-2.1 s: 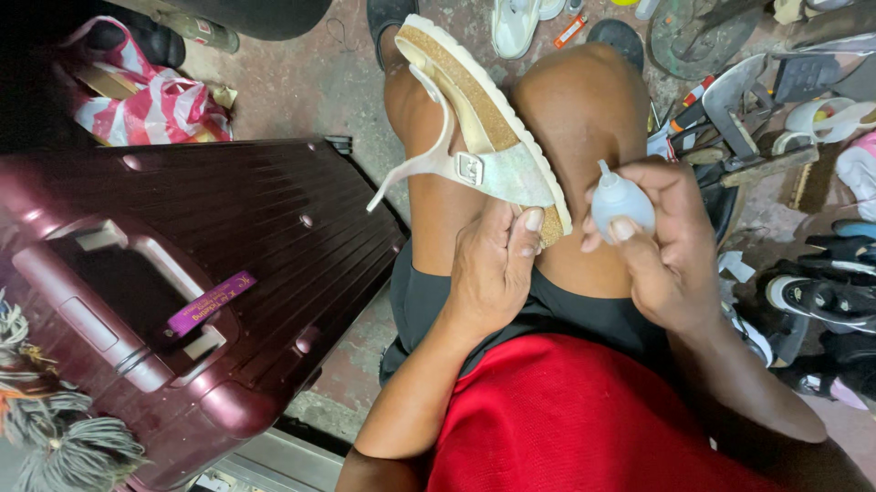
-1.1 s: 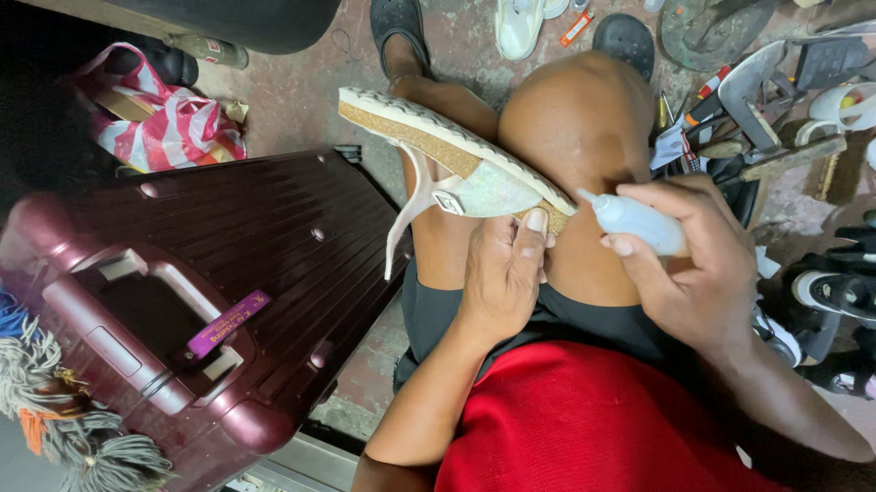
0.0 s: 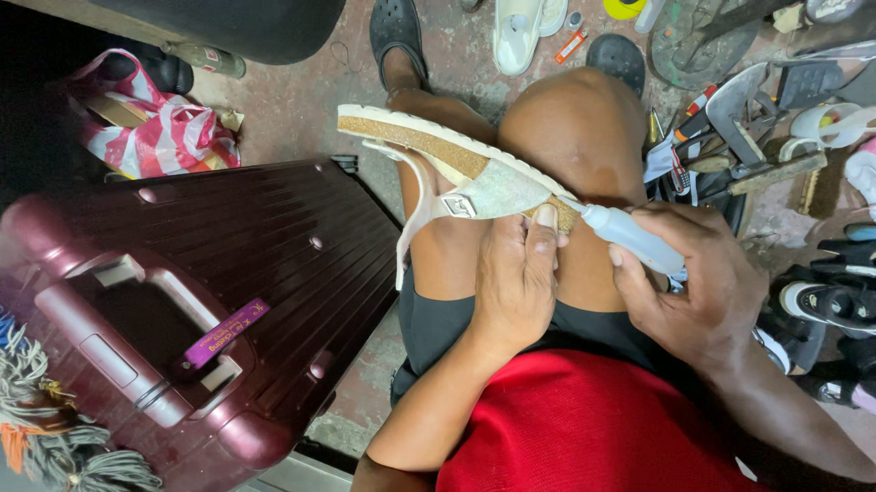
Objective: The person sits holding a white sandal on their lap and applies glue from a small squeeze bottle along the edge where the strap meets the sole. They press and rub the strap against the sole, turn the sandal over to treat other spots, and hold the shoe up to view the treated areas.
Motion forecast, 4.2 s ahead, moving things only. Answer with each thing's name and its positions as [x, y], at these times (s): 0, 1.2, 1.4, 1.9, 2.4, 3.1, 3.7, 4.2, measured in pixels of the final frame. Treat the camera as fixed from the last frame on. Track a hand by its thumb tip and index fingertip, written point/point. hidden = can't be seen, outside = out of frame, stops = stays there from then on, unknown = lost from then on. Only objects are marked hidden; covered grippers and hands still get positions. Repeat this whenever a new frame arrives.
white cork-soled thong sandal: [463, 167] [463, 168] [463, 168] [462, 168] [464, 169] [461, 165] [471, 180] [490, 197]
small glue squeeze bottle: [632, 238] [627, 241] [627, 241] [628, 242] [675, 212] [581, 163] [579, 202] [591, 225]
left hand: [546, 217]/[552, 211] [547, 217]/[552, 211] [548, 215]/[553, 212] [547, 216]/[554, 212] [546, 221]/[551, 217] [516, 237]/[538, 219] [518, 276]/[535, 247] [537, 305]/[547, 273]
right hand: [616, 241]/[647, 219] [614, 240]/[642, 220] [614, 239]/[643, 218] [614, 240]/[645, 220] [674, 234]/[693, 200] [556, 210]/[554, 152] [550, 255]/[551, 208] [562, 276]/[570, 229]

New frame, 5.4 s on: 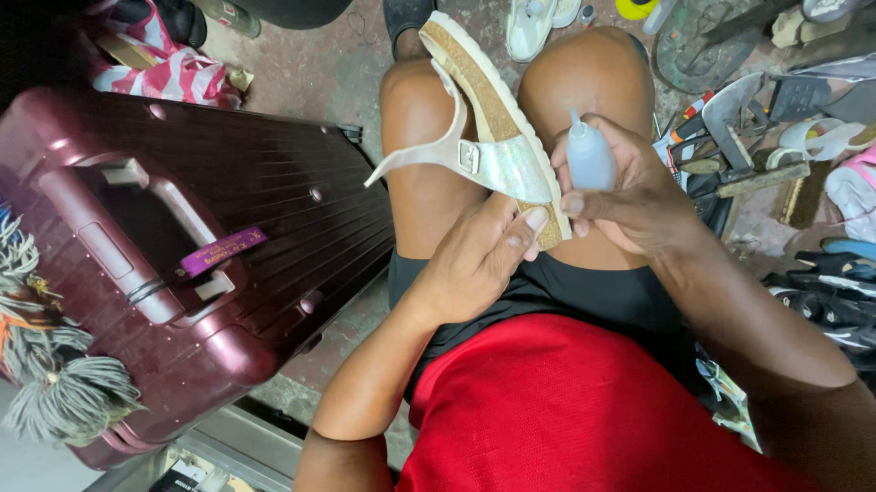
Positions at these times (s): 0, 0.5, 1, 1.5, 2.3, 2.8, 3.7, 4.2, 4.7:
white cork-soled thong sandal: [498, 137] [505, 133] [528, 129] [536, 126] [541, 121] [553, 115] stops
small glue squeeze bottle: [590, 159] [594, 165] [615, 141] [615, 139] [617, 130] [648, 147] [680, 179] [673, 179] [668, 181]
left hand: [534, 218]/[544, 209] [538, 211]/[549, 208] [566, 240]/[586, 207] [551, 168]/[543, 168] [553, 160]/[558, 162] [564, 154]/[563, 149] [573, 157]/[567, 151] stops
right hand: [565, 201]/[559, 158] [576, 213]/[570, 160] [586, 173]/[592, 130] [582, 163]/[594, 132] [581, 150]/[597, 122] [640, 165]/[652, 131] [655, 180]/[691, 148] [651, 182]/[683, 150] [658, 187]/[681, 154]

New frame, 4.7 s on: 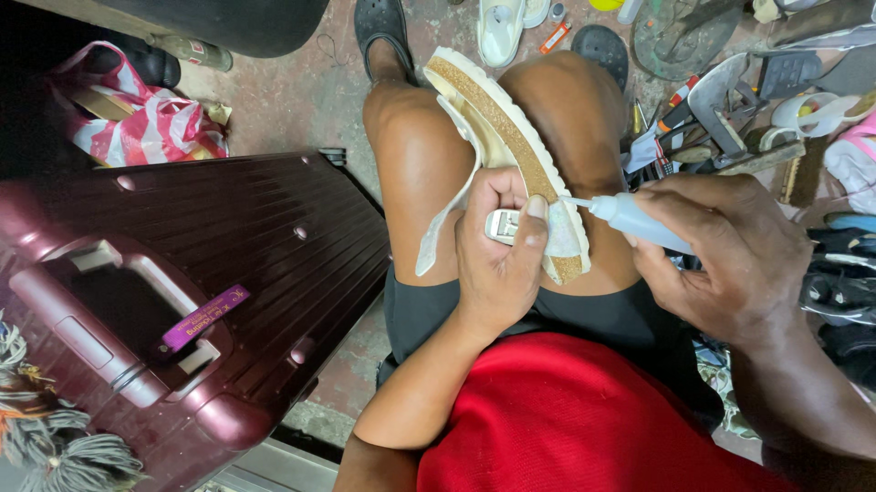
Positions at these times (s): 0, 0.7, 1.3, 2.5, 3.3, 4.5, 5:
white cork-soled thong sandal: [519, 157] [517, 157] [516, 158] [513, 159] [507, 172] [515, 150] [540, 150]
small glue squeeze bottle: [639, 220] [634, 220] [630, 221] [624, 222] [587, 165] [583, 164] [647, 100]
left hand: [539, 206]/[534, 195] [536, 205]/[534, 194] [536, 207]/[534, 196] [529, 206]/[527, 195] [511, 220]/[513, 205] [528, 206]/[524, 196] [579, 225]/[560, 212]
right hand: [631, 223]/[648, 196] [634, 223]/[648, 199] [633, 227]/[647, 203] [634, 229]/[641, 208] [558, 201]/[566, 148] [552, 193]/[563, 156] [590, 147]/[631, 80]

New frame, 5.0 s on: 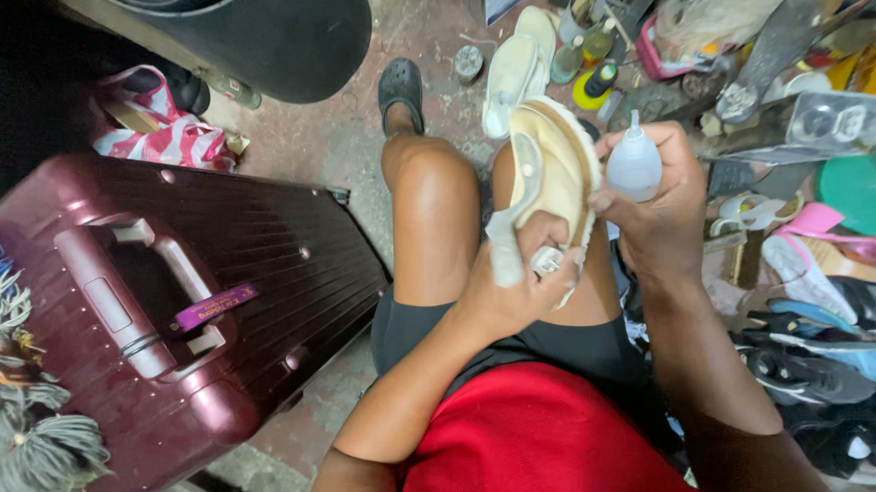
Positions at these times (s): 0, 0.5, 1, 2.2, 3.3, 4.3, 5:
white cork-soled thong sandal: [550, 191] [603, 207] [568, 177] [424, 138] [436, 161] [449, 164] [443, 173]
small glue squeeze bottle: [634, 163] [684, 129] [628, 32] [563, 154] [579, 147] [600, 133] [598, 166]
small white bottle cap: hidden [480, 295] [501, 293] hidden [451, 222] hidden hidden
left hand: [577, 254]/[562, 243] [515, 278]/[510, 252] [532, 302]/[572, 256] [481, 189]/[502, 179] [437, 195]/[470, 202] [455, 194]/[471, 202] [442, 206]/[457, 225]
right hand: [591, 191]/[622, 149] [650, 148]/[660, 119] [591, 77]/[563, 37] [522, 180]/[545, 141] [541, 178]/[562, 141] [568, 162]/[582, 134] [564, 200]/[579, 159]

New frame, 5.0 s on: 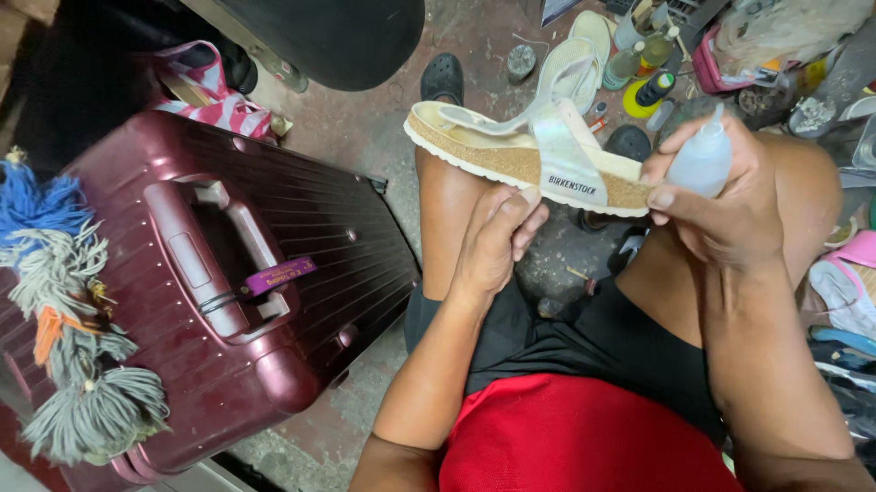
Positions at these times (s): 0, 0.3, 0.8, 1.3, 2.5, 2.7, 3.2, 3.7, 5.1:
white cork-soled thong sandal: [531, 159] [531, 162] [407, 140] [390, 139] [402, 143] stops
small glue squeeze bottle: [701, 161] [700, 168] [737, 118] [727, 106] [630, 148] [639, 149] [684, 145] [654, 151] [637, 111]
small white bottle cap: hidden hidden hidden hidden [546, 99] [611, 89] [590, 130] [574, 163] [576, 122]
left hand: [528, 192]/[536, 213] [525, 194]/[544, 196] [422, 170]/[432, 155] [417, 125]/[410, 116] [531, 70]/[545, 56] [592, 70]/[612, 52] [554, 79]/[574, 59] [620, 161]/[621, 149] [611, 130]/[605, 116]
right hand: [658, 195]/[677, 153] [653, 199]/[672, 160] [716, 137]/[707, 128] [726, 129]/[707, 125] [604, 166]/[584, 145] [610, 169]/[593, 148] [640, 168]/[645, 138] [632, 182]/[630, 153] unknown

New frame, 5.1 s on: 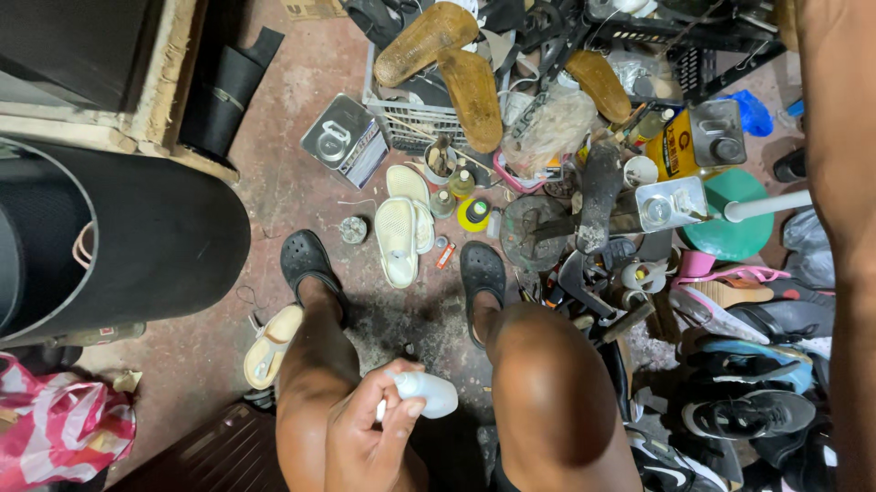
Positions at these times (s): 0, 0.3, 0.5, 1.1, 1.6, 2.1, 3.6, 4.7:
small glue squeeze bottle: [426, 394] [444, 414] [449, 462] outside outside outside hidden hidden
white thong sandal with loose strap: hidden hidden [832, 40] [500, 329] [421, 441] [397, 450] outside outside
small white bottle cap: [381, 410] [399, 421] hidden hidden hidden outside outside outside
left hand: [417, 401]/[407, 384] [438, 414]/[429, 384] [449, 451]/[438, 419] outside outside outside outside outside

